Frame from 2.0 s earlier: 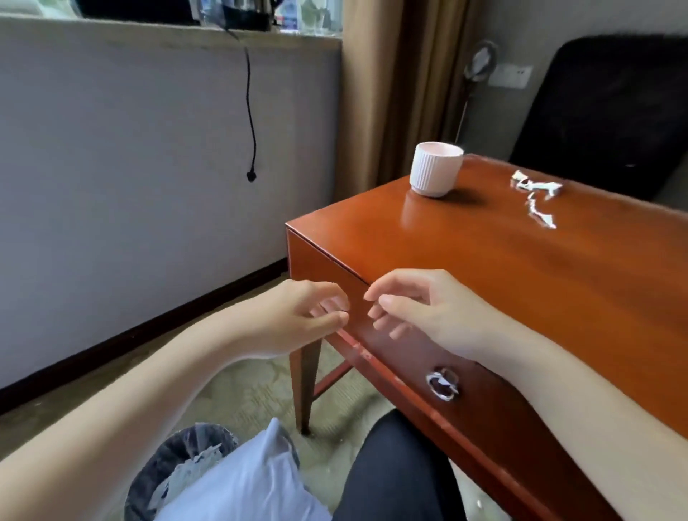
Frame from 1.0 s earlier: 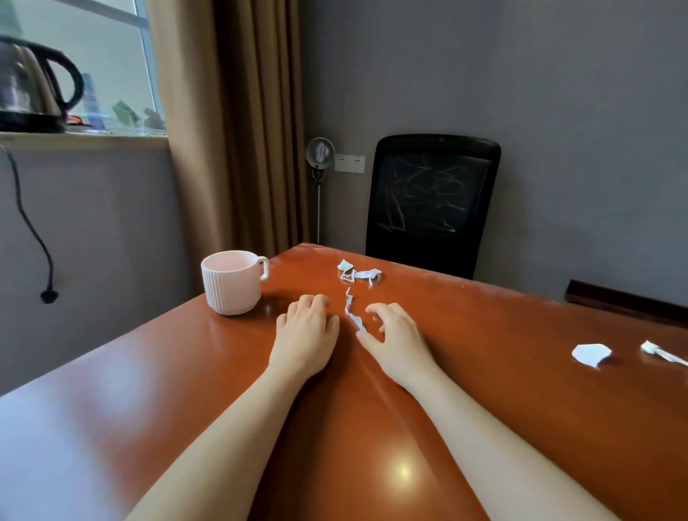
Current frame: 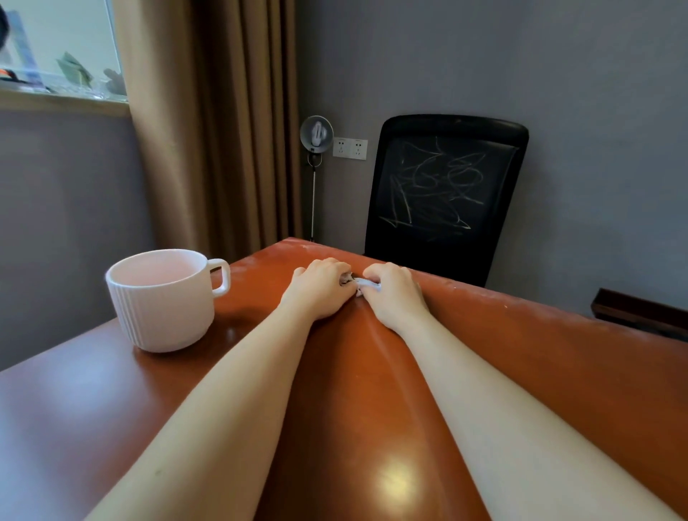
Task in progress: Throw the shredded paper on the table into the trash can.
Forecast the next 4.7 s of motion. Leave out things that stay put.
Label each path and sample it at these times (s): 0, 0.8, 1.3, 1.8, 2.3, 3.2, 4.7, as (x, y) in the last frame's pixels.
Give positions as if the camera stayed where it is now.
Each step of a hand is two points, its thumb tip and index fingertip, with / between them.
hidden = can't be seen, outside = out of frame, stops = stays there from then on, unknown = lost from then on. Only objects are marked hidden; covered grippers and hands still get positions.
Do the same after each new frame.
white paper scrap: (346, 279) (335, 291) (321, 366) outside hidden hidden hidden
small bunch of white paper strips: (367, 285) (367, 303) (369, 368) outside hidden hidden hidden
left hand: (356, 277)/(353, 265) (330, 279)/(331, 283) (309, 343)/(309, 361) outside unknown
right hand: (361, 278)/(360, 277) (369, 287)/(371, 306) (352, 366)/(376, 400) outside unknown

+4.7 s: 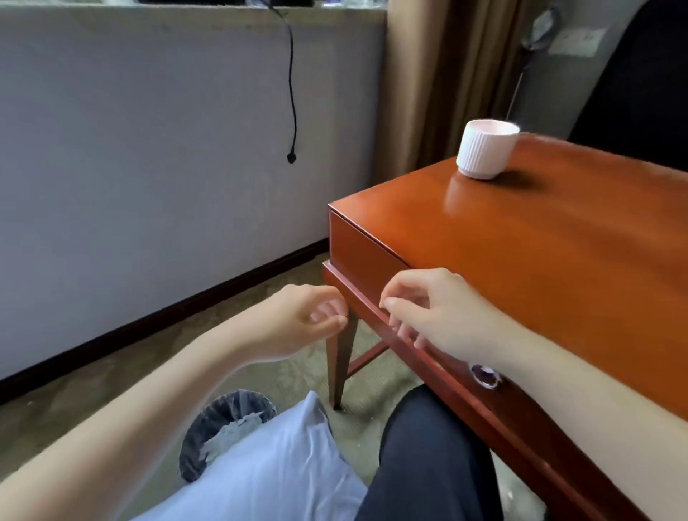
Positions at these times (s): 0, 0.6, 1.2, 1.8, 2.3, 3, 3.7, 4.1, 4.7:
handful of shredded white paper: hidden hidden hidden hidden hidden outside outside (624, 153) (301, 168)
handful of shredded white paper: hidden hidden hidden hidden hidden hidden outside outside (358, 162)
long white paper strip: hidden hidden hidden hidden hidden hidden outside (604, 261) (460, 286)
left hand: (350, 316)/(351, 318) outside unknown
right hand: (384, 297)/(381, 313) outside unknown

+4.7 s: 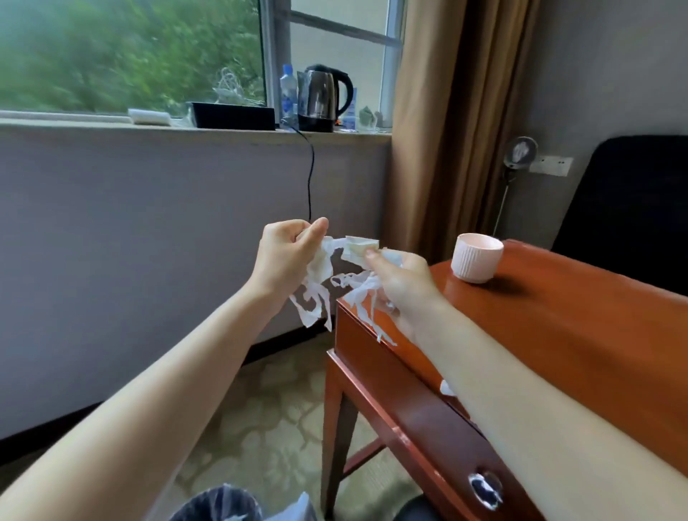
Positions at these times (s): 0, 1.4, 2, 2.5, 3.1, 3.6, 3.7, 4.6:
handful of shredded white paper: (316, 279) (187, 520) hidden hidden hidden hidden hidden hidden
handful of shredded white paper: (363, 274) (202, 514) hidden hidden hidden hidden hidden hidden
long white paper strip: (447, 388) (447, 388) (447, 388) (447, 388) (489, 413) (667, 499) outside hidden
left hand: (325, 217)/(299, 247) (177, 503)/(175, 519) (212, 494)/(219, 496) (292, 419)/(293, 422) (469, 398)/(462, 362) (589, 444)/(587, 448) (661, 482)/(670, 491) unknown
right hand: (364, 250)/(354, 257) (203, 500)/(196, 513) (233, 494)/(231, 508) (301, 425)/(299, 429) (502, 414)/(501, 400) outside outside unknown

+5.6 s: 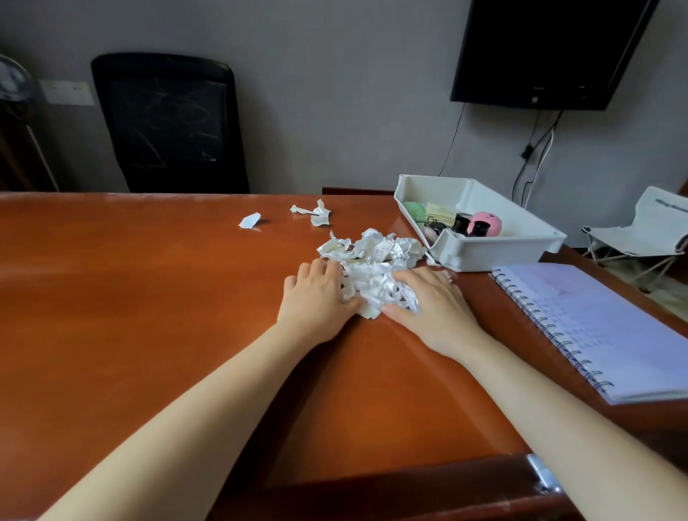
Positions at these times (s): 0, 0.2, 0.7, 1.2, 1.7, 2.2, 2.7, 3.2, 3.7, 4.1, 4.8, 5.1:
handful of shredded white paper: (357, 285) (359, 287) (349, 282) (296, 264) (113, 198) outside hidden hidden hidden hidden hidden hidden
handful of shredded white paper: (396, 291) (393, 292) (399, 285) (385, 261) (245, 207) outside hidden hidden outside outside hidden hidden
left hand: (358, 288)/(340, 270) (360, 290)/(344, 284) (351, 280)/(342, 302) (303, 253)/(299, 279) (132, 186)/(128, 209) outside unknown
right hand: (381, 301)/(389, 272) (379, 293)/(385, 282) (399, 275)/(423, 295) (380, 228)/(401, 255) (241, 153)/(244, 191) outside unknown

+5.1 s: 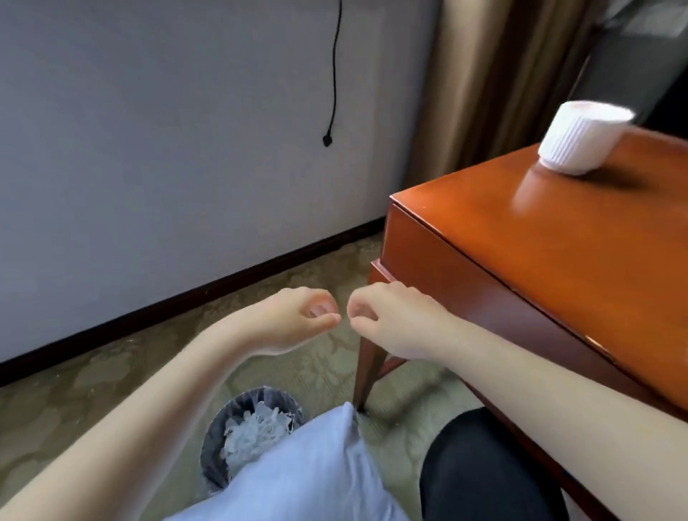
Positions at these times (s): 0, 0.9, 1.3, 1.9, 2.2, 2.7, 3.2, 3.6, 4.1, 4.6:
left hand: (347, 314)/(346, 316) outside unknown

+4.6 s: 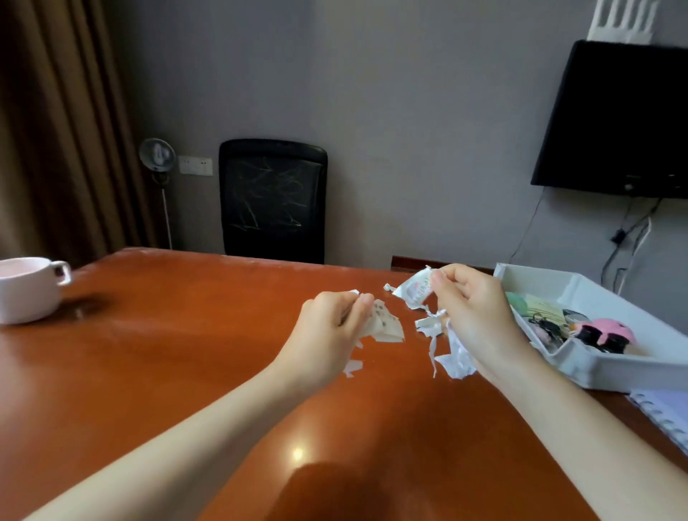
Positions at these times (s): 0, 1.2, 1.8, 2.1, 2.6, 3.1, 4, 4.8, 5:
bunch of torn white paper: (378, 324) hidden hidden hidden outside hidden hidden hidden hidden
bunch of torn white paper: (432, 314) outside hidden outside outside hidden hidden hidden hidden
right hand: (434, 270)/(423, 288) outside unknown

